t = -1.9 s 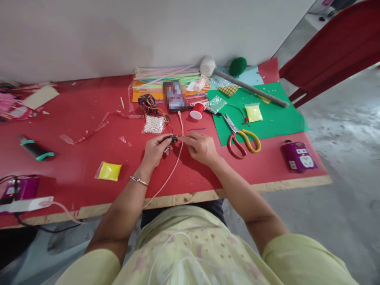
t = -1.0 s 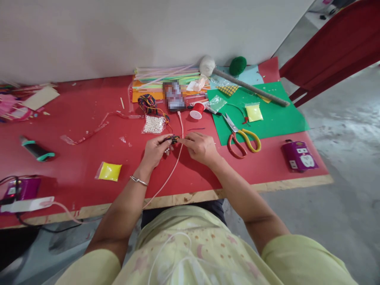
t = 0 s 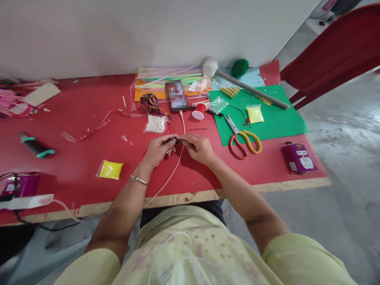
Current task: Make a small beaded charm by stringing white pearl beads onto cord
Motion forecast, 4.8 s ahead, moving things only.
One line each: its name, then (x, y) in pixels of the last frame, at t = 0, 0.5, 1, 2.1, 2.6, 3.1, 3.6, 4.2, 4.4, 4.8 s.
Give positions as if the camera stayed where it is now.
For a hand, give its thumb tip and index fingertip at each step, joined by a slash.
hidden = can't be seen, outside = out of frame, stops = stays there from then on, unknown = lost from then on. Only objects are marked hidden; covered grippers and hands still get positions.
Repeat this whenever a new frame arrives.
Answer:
small dark charm with white pearl beads and cord: (173, 145) (171, 139) (174, 140) (177, 141) (177, 140) (178, 140) (178, 139) (176, 134) stops
left hand: (176, 141)/(177, 135) (170, 141)/(167, 131) (164, 137)/(166, 131) (174, 138)/(176, 132) (174, 138)/(175, 130) (175, 139)/(175, 132) (174, 137)/(174, 132) (175, 137)/(174, 134) stops

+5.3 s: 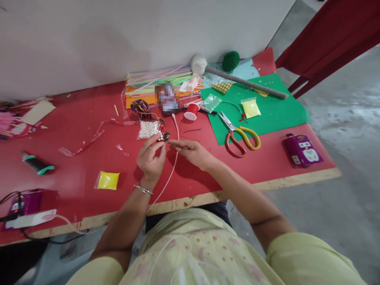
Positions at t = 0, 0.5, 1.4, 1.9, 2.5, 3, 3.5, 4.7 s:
small dark charm with white pearl beads and cord: (164, 138) (163, 139) (170, 142) (171, 142) (170, 143) (172, 145) (173, 149) (170, 151)
green-handled hook tool: (174, 146) (176, 148) (182, 145) (182, 145) (184, 141) (192, 136) (203, 141) (203, 141)
left hand: (166, 145)/(165, 143) (164, 144)/(160, 136) (172, 148)/(172, 139) (172, 148)/(172, 139) (172, 146)/(170, 140) (171, 146)/(169, 141) (174, 149)/(173, 145) (166, 146)/(167, 144)
right hand: (176, 148)/(166, 141) (177, 151)/(168, 143) (177, 148)/(177, 151) (177, 148)/(177, 150) (177, 141)/(178, 144) (186, 136)/(187, 133) (177, 142)/(176, 143) (178, 149)/(175, 151)

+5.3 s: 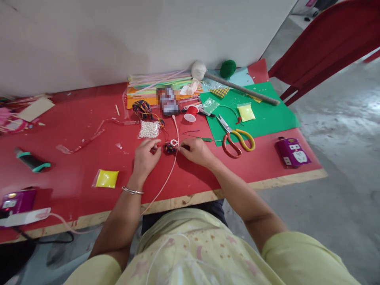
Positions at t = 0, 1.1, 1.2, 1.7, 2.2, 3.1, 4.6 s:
left hand: (162, 148)/(163, 142) (174, 152)/(173, 150) (172, 150)/(173, 150) (173, 148)/(175, 146) (169, 146)/(169, 147) (163, 148)/(160, 153) (171, 148)/(171, 148)
right hand: (178, 147)/(180, 151) (173, 145)/(172, 149) (173, 144)/(173, 147) (177, 144)/(174, 147) (173, 148)/(170, 147) (182, 147)/(182, 149) (176, 148)/(174, 149)

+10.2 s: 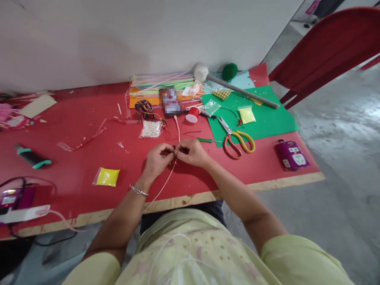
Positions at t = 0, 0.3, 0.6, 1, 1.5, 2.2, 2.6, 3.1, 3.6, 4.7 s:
small dark charm with white pearl beads and cord: (176, 153) (176, 155) (175, 154) (173, 154) (171, 154) (170, 151) (171, 150) (171, 149) (171, 151) (173, 144)
left hand: (175, 154)/(174, 152) (175, 153)/(174, 154) (174, 149)/(173, 151) (173, 149)/(168, 149) (172, 147)/(168, 147) (169, 146)/(163, 141) (172, 146)/(167, 139) (170, 144)/(168, 140) (170, 144)/(168, 141) (166, 142)/(163, 139)
right hand: (177, 153)/(177, 154) (177, 148)/(176, 151) (177, 148)/(175, 150) (176, 151)/(174, 151) (175, 151)/(173, 151) (173, 148)/(170, 146) (175, 148)/(173, 150) (173, 148)/(174, 151) (174, 147)/(171, 147) (178, 142)/(177, 143)

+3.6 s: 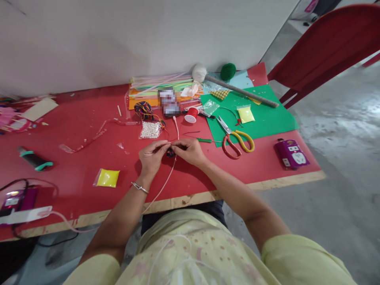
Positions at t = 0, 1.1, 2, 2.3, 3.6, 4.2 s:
small dark charm with white pearl beads and cord: (170, 151) (172, 144) (171, 147) (173, 146) (174, 148) (175, 143)
scissors with red and yellow handles: (233, 136) (233, 136) (233, 136) (233, 136) (231, 136) (215, 161)
left hand: (169, 145)/(167, 141) (165, 143)/(163, 139) (166, 142)/(163, 139) (165, 142)/(163, 140) (174, 142)/(173, 141) (179, 138)/(175, 132)
right hand: (173, 147)/(170, 148) (177, 143)/(176, 143) (171, 144)/(172, 146) (175, 140)/(177, 145) (233, 148)/(237, 135) (213, 164)/(213, 146)

